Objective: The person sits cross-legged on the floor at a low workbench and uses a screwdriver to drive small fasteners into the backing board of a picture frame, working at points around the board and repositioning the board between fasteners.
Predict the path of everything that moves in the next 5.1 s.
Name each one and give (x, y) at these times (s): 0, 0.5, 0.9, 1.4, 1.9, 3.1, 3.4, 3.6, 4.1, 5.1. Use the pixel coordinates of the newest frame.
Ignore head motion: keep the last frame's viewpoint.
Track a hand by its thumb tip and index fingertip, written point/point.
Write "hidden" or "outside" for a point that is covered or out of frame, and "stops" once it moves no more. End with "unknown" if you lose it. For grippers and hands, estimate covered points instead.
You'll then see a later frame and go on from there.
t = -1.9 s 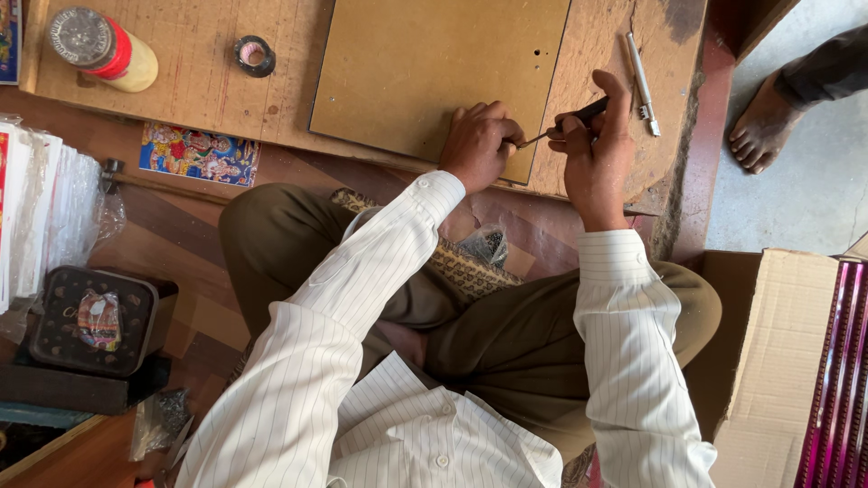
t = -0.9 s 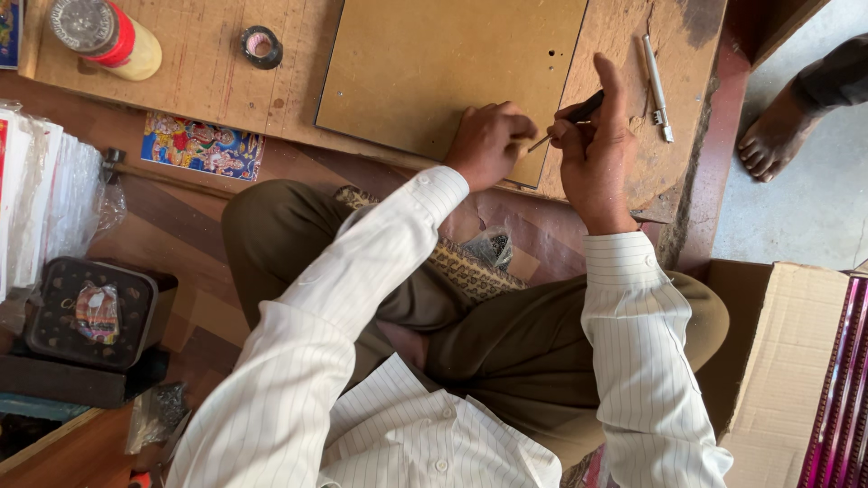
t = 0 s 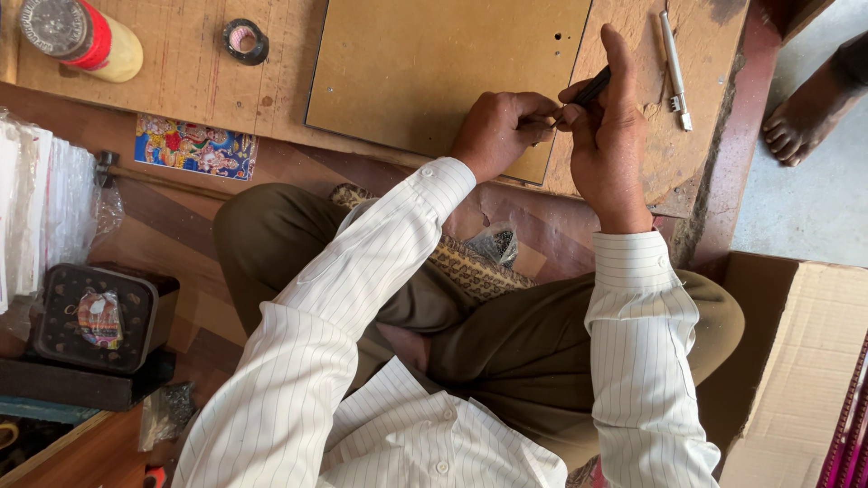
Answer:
black-handled screwdriver: (583, 96) (585, 98) (580, 105) (593, 192) (542, 163) (541, 161) (579, 127) (571, 87) (570, 88) (559, 95)
picture frame with brown backing board: (448, 65) (448, 69) (452, 71) (451, 69) (448, 30) (444, 33) (444, 50) (440, 56) stops
left hand: (552, 133)/(557, 114) (553, 131)/(556, 115) (550, 142)/(552, 130) (521, 144)/(524, 150) (512, 133)/(514, 135) (509, 121)/(504, 124) (502, 136)/(510, 126) (499, 138)/(500, 136) (532, 130)/(533, 121) (529, 128)/(529, 122)
right hand: (574, 107)/(610, 40) (581, 108)/(602, 47) (557, 110)/(585, 81) (604, 160)/(590, 142) (516, 164)/(517, 162) (516, 161)/(518, 158) (582, 112)/(608, 69) (562, 77)/(585, 30) (561, 81)/(578, 43) (546, 77)/(572, 35)

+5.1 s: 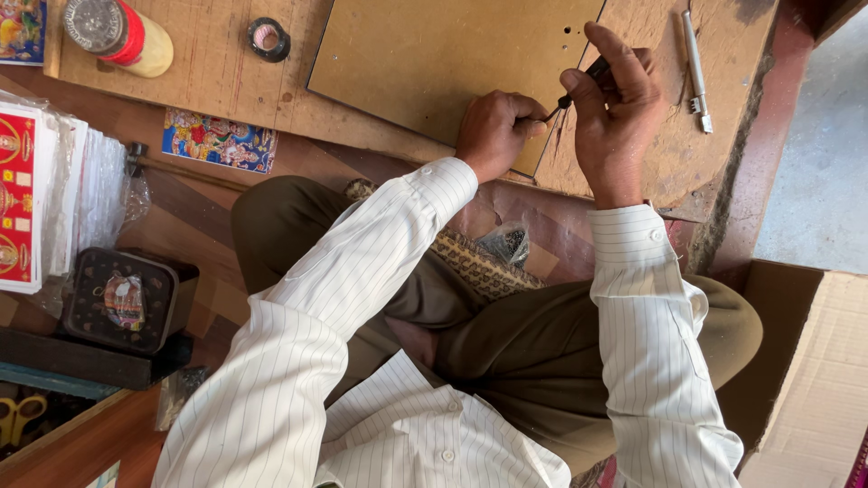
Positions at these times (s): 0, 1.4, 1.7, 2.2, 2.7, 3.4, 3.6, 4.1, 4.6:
black-handled screwdriver: (574, 92) (615, 108) (638, 109) (600, 124) (616, 120) (574, 134) (574, 134) (573, 134) (568, 129)
left hand: (544, 126)/(543, 120) (526, 126)/(530, 127) (547, 96)/(534, 99) (551, 102)/(539, 100) (539, 131)/(527, 116) (522, 116)/(515, 100) (521, 122)/(522, 110) (525, 124)/(525, 122) (522, 123)/(527, 124)
right hand: (561, 75)/(588, 32) (603, 103)/(612, 70) (623, 100)/(634, 69) (553, 117)/(557, 111) (579, 122)/(575, 117) (543, 143)/(544, 132) (547, 142)/(546, 131) (550, 140)/(547, 128) (553, 137)/(548, 130)

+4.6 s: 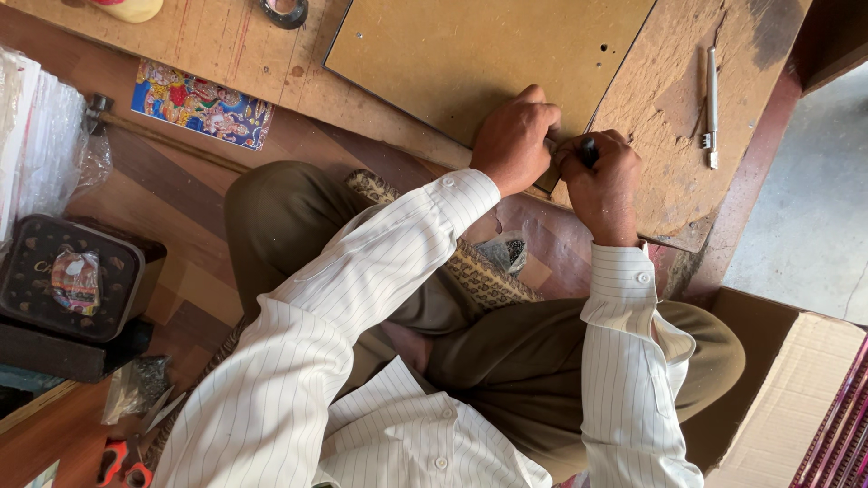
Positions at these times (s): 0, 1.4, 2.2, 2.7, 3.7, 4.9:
black-handled screwdriver: (586, 150) (591, 143) (605, 149) (606, 153) (591, 155) (609, 176)
picture frame with brown backing board: (484, 61) outside (498, 52) (496, 53) (485, 52) (482, 60)
left hand: (540, 138)/(545, 139) (556, 127)/(561, 121) (544, 133)/(553, 133) (546, 134)/(552, 136) (543, 139)/(548, 140) (545, 151)/(551, 149)
right hand: (569, 157)/(565, 148) (581, 155)/(579, 142) (566, 150)/(572, 146) (571, 151)/(569, 149) (560, 155)/(565, 152) (617, 174)/(649, 149)

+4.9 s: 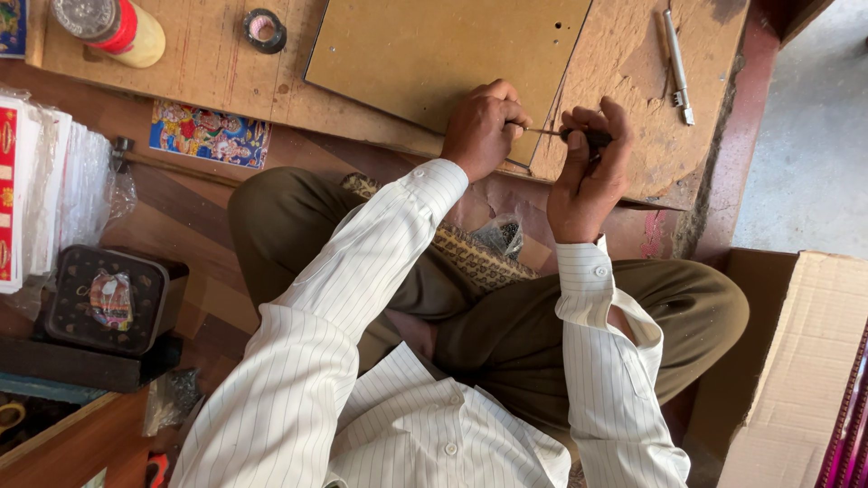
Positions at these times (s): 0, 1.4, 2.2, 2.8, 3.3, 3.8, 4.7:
black-handled screwdriver: (572, 136) (579, 145) (568, 152) (563, 152) (563, 155) (568, 157) (558, 141)
right hand: (580, 133)/(604, 103) (580, 134)/(606, 126) (563, 150)/(583, 142) (565, 159)/(574, 154) (559, 154)/(570, 148) (556, 146)/(572, 153) (567, 138)/(567, 143)

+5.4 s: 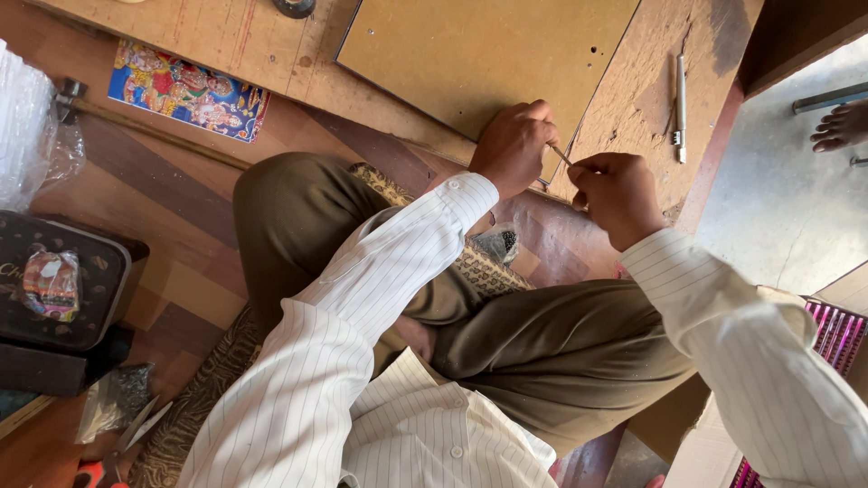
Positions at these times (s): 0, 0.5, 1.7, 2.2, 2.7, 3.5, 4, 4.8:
black-handled screwdriver: (570, 163) (576, 163) (580, 159) (579, 158) (585, 142) (610, 137) (602, 131) (595, 148)
picture frame with brown backing board: (483, 60) (484, 57) (489, 48) (490, 44) (488, 49) (490, 50) (489, 53) (485, 59)
left hand: (531, 141)/(548, 148) (531, 143)/(549, 147) (554, 147)/(550, 149) (540, 140)/(553, 144) (568, 143)/(565, 144) (555, 133)/(568, 136) (567, 140)/(567, 136) (566, 149)/(558, 143)
right hand: (577, 169)/(573, 174) (580, 172)/(581, 165) (599, 181)/(585, 158) (578, 161)/(581, 155) (585, 128)/(588, 139) (600, 118)/(618, 118) (600, 132)/(616, 107) (593, 151)/(601, 123)

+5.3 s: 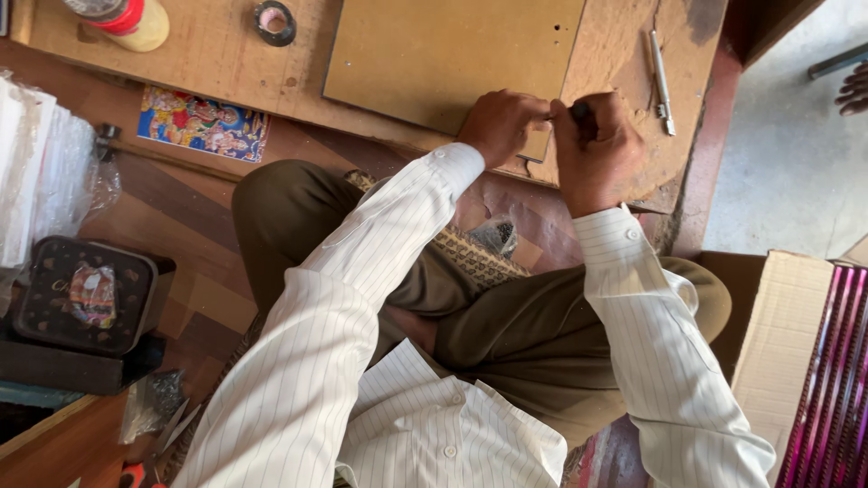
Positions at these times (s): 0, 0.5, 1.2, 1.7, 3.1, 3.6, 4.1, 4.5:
black-handled screwdriver: (579, 115) (585, 115) (584, 97) (569, 99) (569, 116) (572, 118) (580, 118) (588, 113)
left hand: (530, 115)/(544, 122) (552, 121)/(550, 120) (544, 113)/(555, 112) (543, 114)/(550, 114) (535, 116)/(554, 118) (533, 115)/(556, 120) (544, 120)/(559, 117) (536, 125)/(553, 102)
right hand: (560, 104)/(579, 109) (562, 101)/(592, 111) (569, 93)/(588, 88) (580, 103)/(580, 66) (568, 117)/(568, 96) (569, 118)/(570, 99) (568, 110)/(580, 111) (583, 99)/(606, 73)

